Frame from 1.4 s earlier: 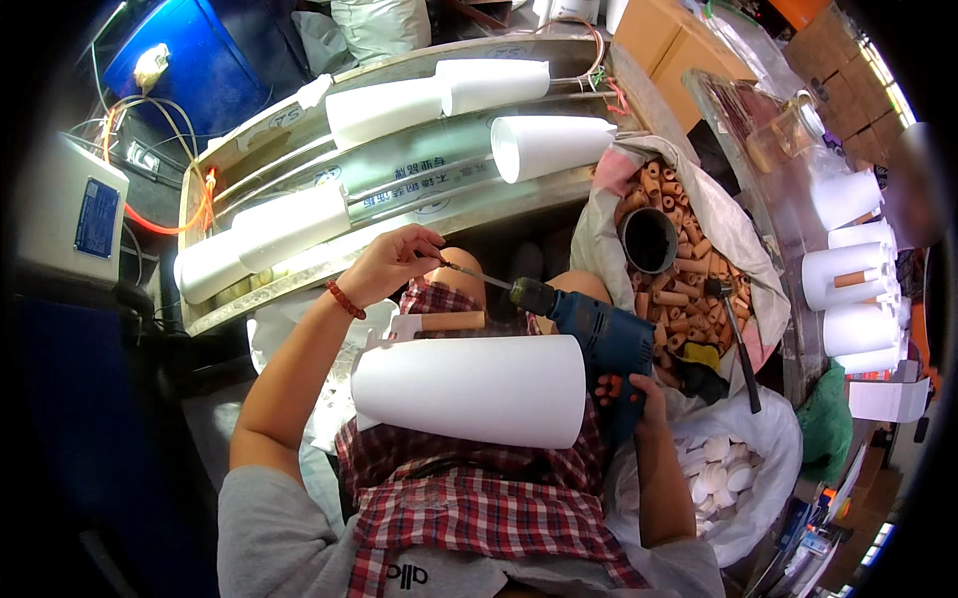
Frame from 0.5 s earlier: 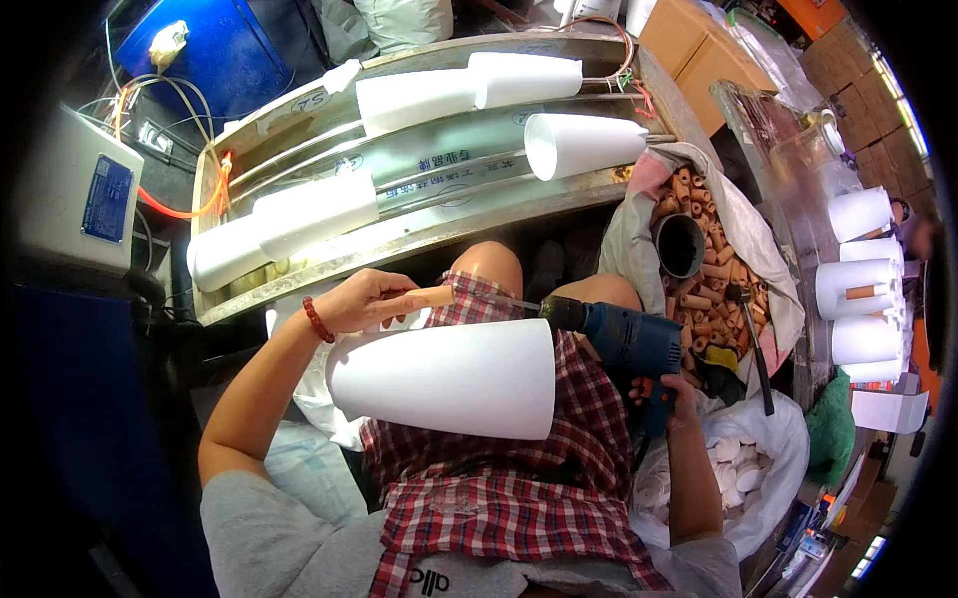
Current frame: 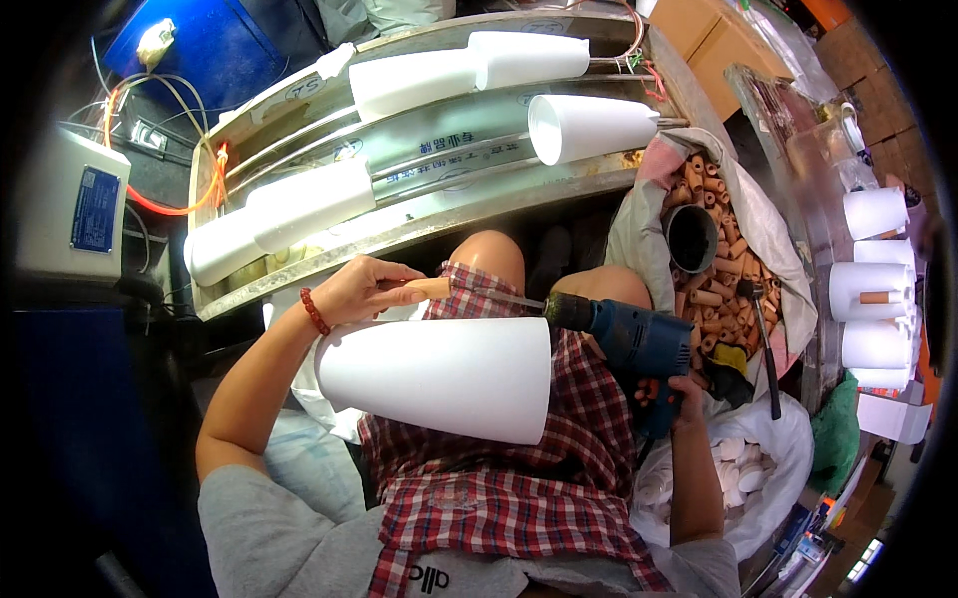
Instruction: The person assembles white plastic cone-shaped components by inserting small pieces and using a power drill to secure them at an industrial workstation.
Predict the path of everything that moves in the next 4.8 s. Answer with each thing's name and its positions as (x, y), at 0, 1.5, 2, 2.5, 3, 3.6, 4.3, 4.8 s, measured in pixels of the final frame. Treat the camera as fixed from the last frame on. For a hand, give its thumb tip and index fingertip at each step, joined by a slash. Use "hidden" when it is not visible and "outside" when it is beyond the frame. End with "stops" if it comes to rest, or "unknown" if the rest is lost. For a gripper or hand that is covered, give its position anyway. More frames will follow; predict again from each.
blue power drill: (636, 336) (642, 347) (664, 367) (757, 292) (756, 229) (760, 236) stops
white plastic jug with wooden handle: (437, 378) (471, 399) (474, 445) (512, 441) (519, 415) (524, 418) (860, 309) (861, 307)
white plastic cone-shaped jug: (310, 205) (310, 205) (310, 205) (310, 205) (310, 205) (310, 205) (291, 200) (237, 220)
left hand: (421, 299)/(423, 286) (461, 330)/(460, 298) (454, 377)/(446, 347) (468, 415)/(436, 389) (454, 417)/(443, 367) (343, 194)/(326, 158) (379, 195)/(374, 191) (305, 174)/(303, 164)
right hand: (672, 379)/(650, 361) (678, 396)/(656, 366) (690, 413)/(679, 374) (753, 338)/(741, 320) (753, 265)/(747, 263) (483, 360)/(505, 344) (886, 314)/(873, 314) (857, 304)/(851, 313)

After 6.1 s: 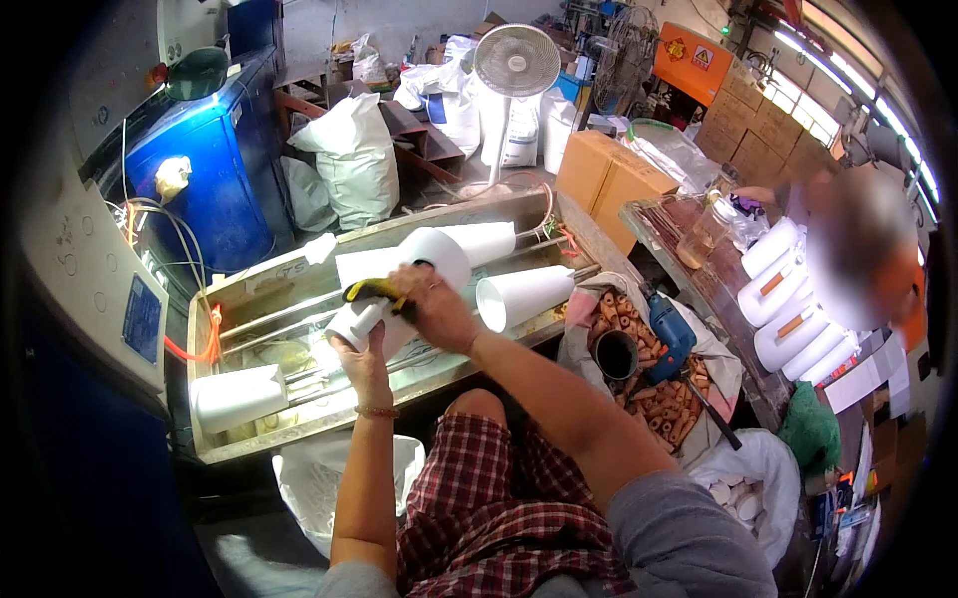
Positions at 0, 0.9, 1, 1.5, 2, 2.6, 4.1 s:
white plastic cone-shaped jug: (404, 287) (453, 314) (457, 311) (508, 303) (463, 450) (482, 481) (495, 487)
yellow and black cutter: (374, 292) (442, 250) (423, 262) (466, 310) (690, 408) (670, 429) (670, 429)
left hand: (377, 322)/(354, 314) (432, 334)/(397, 310) (422, 328)/(394, 309) (460, 350)/(424, 318) (401, 425)/(395, 410) (426, 455)/(417, 438) (438, 459)/(426, 436)
right hand: (413, 303)/(402, 272) (429, 266)/(437, 268) (433, 275)/(438, 272) (458, 320)/(470, 325) (677, 414)/(685, 406) (673, 409)/(671, 401) (482, 447)/(471, 432)

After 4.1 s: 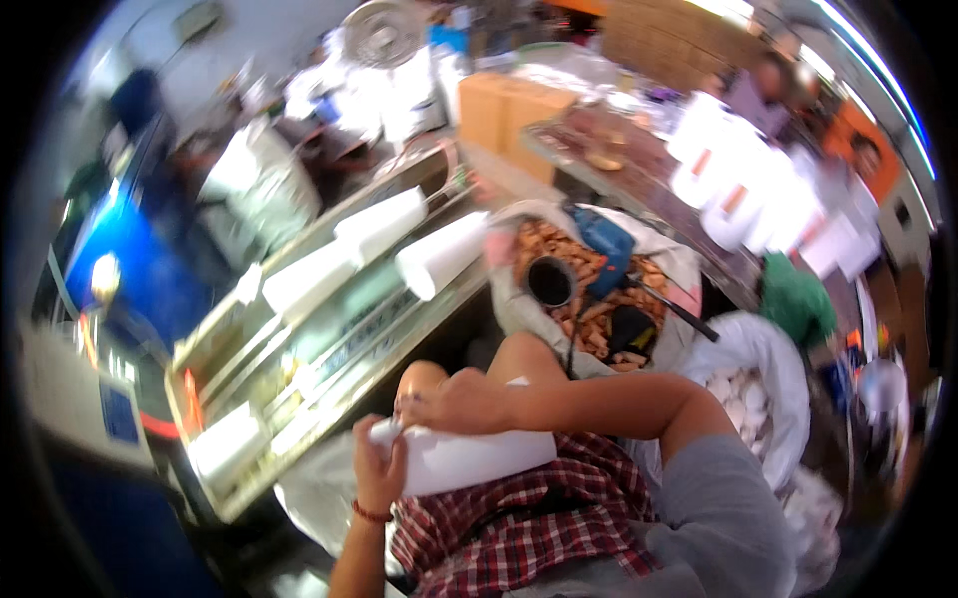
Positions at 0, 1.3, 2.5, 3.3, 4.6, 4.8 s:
white plastic cone-shaped jug: (472, 451) (469, 452) (425, 295) (378, 309) (350, 307) (336, 313)
wooden handle piece: (407, 407) (439, 421) (366, 355) (381, 372) (364, 370) (344, 380)
white round plastic lid: hidden hidden hidden (464, 310) (444, 292) (427, 309)
left hand: (401, 440)/(383, 421) (428, 446)/(412, 420) (376, 353)/(378, 356) (400, 352)/(403, 343) (386, 352)/(393, 350) (386, 356)/(373, 353)
right hand: (432, 417)/(418, 405) (463, 411)/(453, 396) (709, 464)/(723, 444) (486, 340)/(470, 274) (459, 321)/(437, 262) (421, 305)/(429, 268)

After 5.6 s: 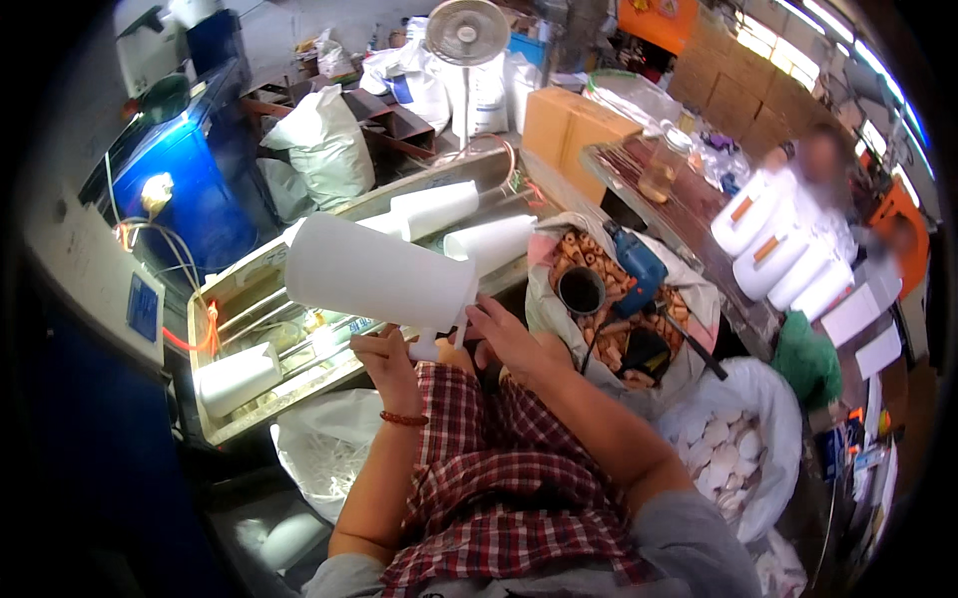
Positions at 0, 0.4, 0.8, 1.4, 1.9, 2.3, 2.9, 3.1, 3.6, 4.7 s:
blue power drill: (639, 262) (639, 262) (639, 262) (643, 258) (646, 255) (707, 279) (684, 344) (683, 347) (572, 371) (567, 367)
white plastic cone-shaped jug: (379, 275) (439, 338) (502, 411) (536, 401) stops
wooden handle piece: (374, 344) (411, 366) (444, 384) stops
left hand: (393, 330)/(384, 337) (374, 348)/(385, 342) (453, 393)/(452, 377) (563, 293)/(565, 286) (581, 299)/(575, 294) (582, 298)/(579, 291) (577, 293)/(573, 289) (552, 268)/(553, 263) (413, 334)/(417, 340) (415, 344)/(420, 351)
right hand: (469, 307)/(468, 295) (590, 353)/(578, 343) (662, 327)/(664, 323) (642, 283)/(632, 291) (642, 266)/(629, 269) (706, 312)/(691, 311) (686, 386)/(675, 381) (680, 385)/(668, 381) (580, 397)/(561, 396) (583, 395)/(562, 396)

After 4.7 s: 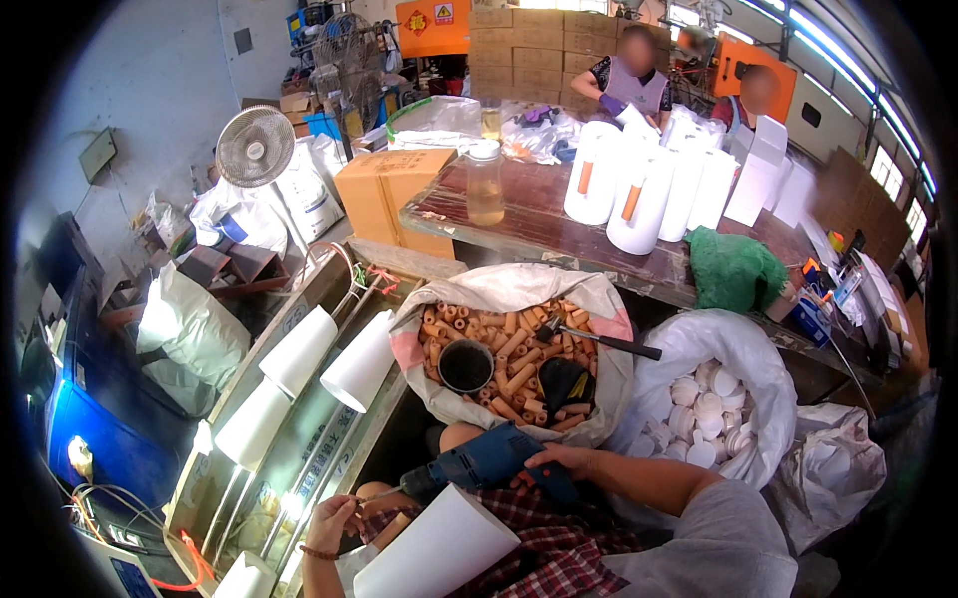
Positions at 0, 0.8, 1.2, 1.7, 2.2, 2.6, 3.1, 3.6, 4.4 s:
white plastic cone-shaped jug: (434, 549) (434, 549) (434, 549) (434, 549) (443, 553) (435, 562) (416, 573) (400, 589) (396, 587)
wooden handle piece: (391, 532) (391, 532) (391, 532) (391, 532) (400, 527) (374, 541) (350, 555) (337, 572) (354, 548)
left hand: (350, 502)/(359, 503) (360, 510)/(358, 495) (361, 508)/(357, 492) (346, 515)/(335, 505) (395, 540)/(391, 537) (375, 544)/(377, 541) (351, 558)/(354, 561) (344, 574)/(339, 569) (350, 551)/(350, 549)
right hand: (527, 465)/(510, 470) (523, 469)/(509, 470) (527, 466)/(513, 469) (546, 454)/(532, 467) (544, 457)/(531, 469) (535, 460)/(518, 466) (530, 465)/(514, 468) (528, 461)/(514, 470) (550, 450)/(533, 455)

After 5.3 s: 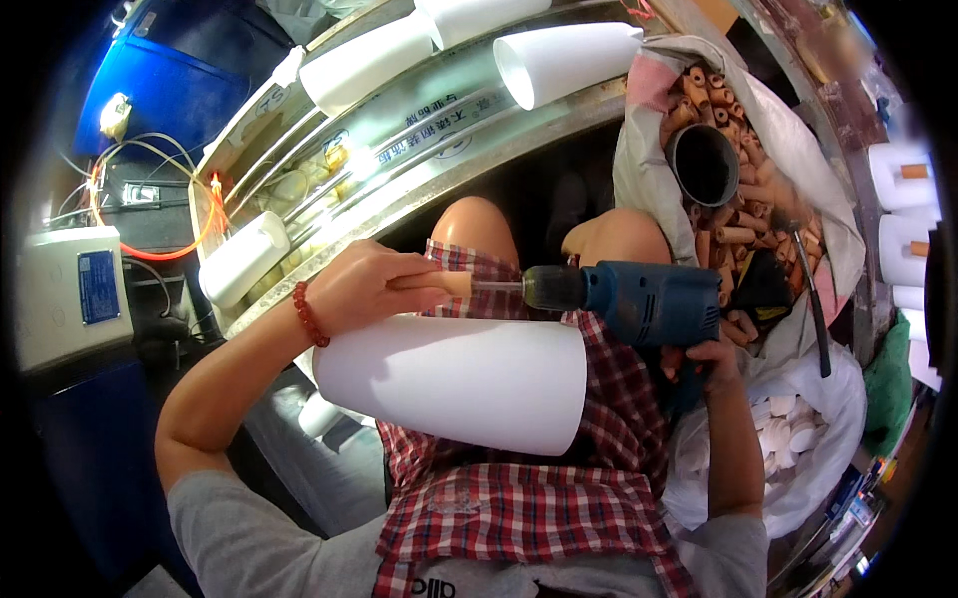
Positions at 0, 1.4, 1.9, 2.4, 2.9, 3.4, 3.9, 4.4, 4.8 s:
blue power drill: (650, 303) (785, 148) (793, 156) stops
white plastic cone-shaped jug: (454, 383) (533, 434) (515, 454) (880, 279) (911, 280) hidden hidden hidden hidden
wooden handle piece: (440, 284) (437, 393) hidden hidden hidden hidden hidden hidden hidden
white plastic cone-shaped jug: (319, 414) hidden hidden hidden hidden hidden (343, 386) hidden hidden
left hand: (437, 300)/(436, 279) (474, 437)/(435, 411) (417, 417)/(420, 259) (231, 267)/(246, 231) (283, 201)/(282, 195) (287, 340)/(272, 337) (361, 379)/(353, 360) (368, 302)/(359, 291) (326, 263)/(315, 249)
right hand: (694, 353)/(674, 319) (785, 163)/(770, 157) (486, 380)/(490, 334) (883, 306)/(875, 305) (920, 287)/(906, 289) (914, 266)/(911, 254) (891, 311)/(892, 307) (831, 297)/(842, 265) (719, 315)/(716, 275)

